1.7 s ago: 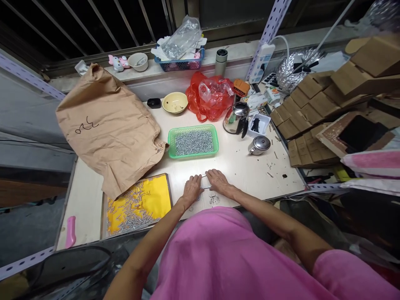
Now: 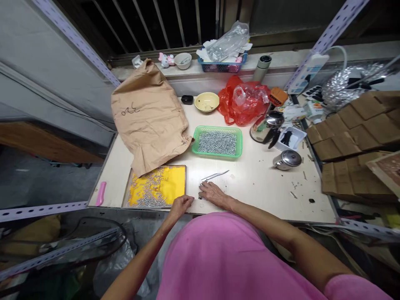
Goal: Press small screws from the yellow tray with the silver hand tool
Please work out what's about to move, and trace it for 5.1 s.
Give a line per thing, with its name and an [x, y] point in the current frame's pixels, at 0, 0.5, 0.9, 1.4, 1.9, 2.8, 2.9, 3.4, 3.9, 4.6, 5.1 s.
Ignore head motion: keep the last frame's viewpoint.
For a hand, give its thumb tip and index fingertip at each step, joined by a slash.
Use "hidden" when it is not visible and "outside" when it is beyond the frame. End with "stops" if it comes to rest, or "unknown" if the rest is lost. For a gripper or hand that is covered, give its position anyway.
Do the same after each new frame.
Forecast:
silver hand press pliers: [208, 181] [202, 190] [202, 190] [208, 185] [210, 181] [210, 181] [210, 181] [217, 180] [220, 180] [210, 181] [209, 187]
left hand: [193, 198]/[194, 201] [165, 175]/[168, 175] [170, 171]/[171, 171] [184, 177]/[185, 179] [206, 188]/[204, 191] [208, 189]/[205, 192] [207, 189]/[204, 192] [218, 185]/[218, 177] [218, 184]/[219, 180] [215, 192]/[220, 191] [197, 196]/[202, 193]
right hand: [203, 196]/[202, 196] [199, 176]/[198, 178] [217, 174]/[213, 169] [218, 193]/[217, 190] [223, 186]/[220, 185] [221, 187]/[215, 167] [220, 186]/[216, 168] [219, 185]/[219, 175] [224, 181]/[222, 180] [225, 179]/[224, 177] [212, 188]/[208, 188]

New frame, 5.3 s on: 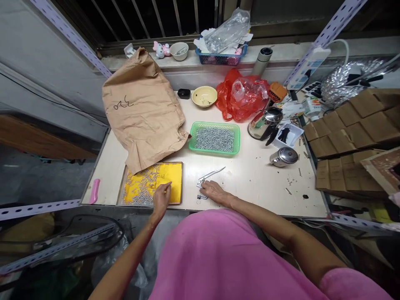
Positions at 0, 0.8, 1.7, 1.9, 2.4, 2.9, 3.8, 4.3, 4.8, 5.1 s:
silver hand press pliers: [204, 182] [205, 183] [212, 175] [212, 174] [212, 175] [215, 172] [216, 177] stops
left hand: [170, 186]/[173, 184] [156, 179]/[157, 179] [182, 178]/[182, 181] [189, 180]/[189, 182] [186, 182]/[185, 184] [183, 180]/[183, 182] [212, 185]/[210, 188] [212, 187]/[210, 190] [211, 186]/[210, 189] [212, 184]/[211, 184]
right hand: [206, 191]/[204, 193] [208, 194]/[206, 196] [215, 186]/[209, 186] [210, 188]/[207, 190] [204, 189]/[196, 187] [197, 177]/[194, 177] [232, 182]/[228, 183] [228, 183]/[226, 179] [227, 182]/[221, 166] [228, 177]/[224, 172]

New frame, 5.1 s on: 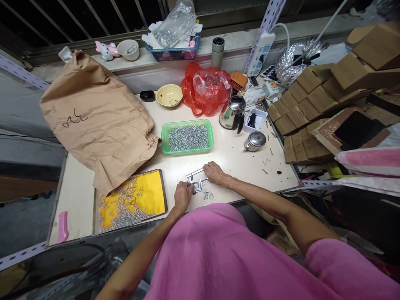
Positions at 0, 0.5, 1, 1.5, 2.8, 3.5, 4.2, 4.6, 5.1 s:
silver hand press pliers: [197, 180] [203, 175] [200, 175] [191, 183] [187, 184] [187, 184] [191, 185] [193, 181] [194, 181]
left hand: [194, 186]/[193, 186] [204, 179]/[202, 175] [199, 181]/[201, 176] [203, 204]/[205, 198] [156, 190]/[155, 191] [154, 206]/[152, 209] [181, 191]/[178, 193] [190, 189]/[189, 193] [191, 190]/[188, 194]
right hand: [209, 174]/[205, 171] [209, 175]/[207, 175] [206, 179]/[204, 172] [201, 168]/[198, 170] [164, 190]/[162, 187] [152, 205]/[149, 206] [200, 184]/[197, 182] [210, 186]/[206, 185] [211, 186]/[207, 185]

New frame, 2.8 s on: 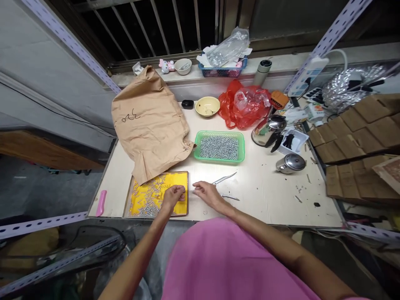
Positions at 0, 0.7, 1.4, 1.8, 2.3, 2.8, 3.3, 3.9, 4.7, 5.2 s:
silver hand press pliers: [217, 187] [217, 187] [219, 191] [220, 188] [221, 188] [220, 189] [221, 193] [223, 198] [225, 202] [226, 202]
left hand: [186, 188]/[184, 189] [184, 203]/[181, 205] [208, 195]/[205, 196] [215, 196]/[213, 199] [215, 197]/[212, 200] [217, 199]/[213, 202] [219, 205]/[214, 206] [216, 209]/[213, 211] [219, 214]/[217, 217] [220, 214]/[216, 217]
right hand: [196, 190]/[194, 187] [182, 201]/[179, 201] [227, 193]/[224, 191] [235, 198]/[231, 195] [236, 197]/[231, 196] [238, 199]/[233, 198] [239, 203]/[234, 203] [232, 191]/[223, 186] [234, 190]/[231, 192] [234, 199]/[232, 196]

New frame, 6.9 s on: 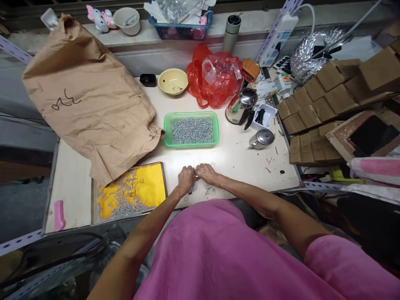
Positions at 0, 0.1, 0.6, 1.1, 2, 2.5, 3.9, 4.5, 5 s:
silver hand press pliers: [195, 179] [195, 180] [188, 180] [186, 182] [191, 180] [191, 181] [188, 171] stops
left hand: [197, 178]/[196, 177] [197, 177]/[196, 176] [197, 190]/[202, 188] [177, 193]/[179, 194] [173, 169]/[172, 163] [133, 191]/[134, 190] [185, 180]/[185, 184] stops
right hand: [200, 173]/[199, 174] [200, 174]/[199, 174] [204, 169]/[202, 170] [197, 183]/[196, 180] [207, 182]/[202, 182] [207, 183]/[203, 183] [204, 175]/[197, 174] [199, 176]/[196, 170] [200, 176]/[191, 158]

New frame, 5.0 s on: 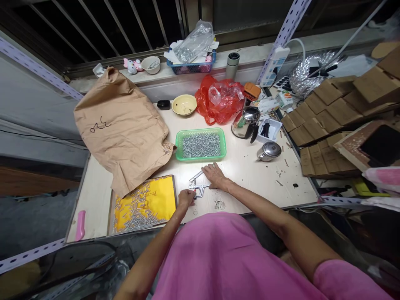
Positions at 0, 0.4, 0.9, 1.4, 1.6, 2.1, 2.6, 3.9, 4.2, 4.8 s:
silver hand press pliers: [198, 183] [198, 183] [203, 182] [209, 182] [208, 184] [209, 185] [198, 193] [201, 197] stops
left hand: [196, 193]/[195, 195] [196, 192]/[195, 195] [201, 189]/[203, 182] [210, 187]/[208, 177] [210, 188]/[207, 182] [210, 187]/[208, 186] [189, 190]/[189, 190] [189, 171]/[188, 163] [152, 196]/[155, 194] [144, 192]/[146, 192]
right hand: [209, 188]/[200, 170] [210, 188]/[204, 172] [210, 186]/[206, 177] [211, 187]/[210, 178] [213, 184]/[210, 181] [213, 184]/[212, 186] [214, 197]/[211, 184] [219, 194]/[218, 196] stops

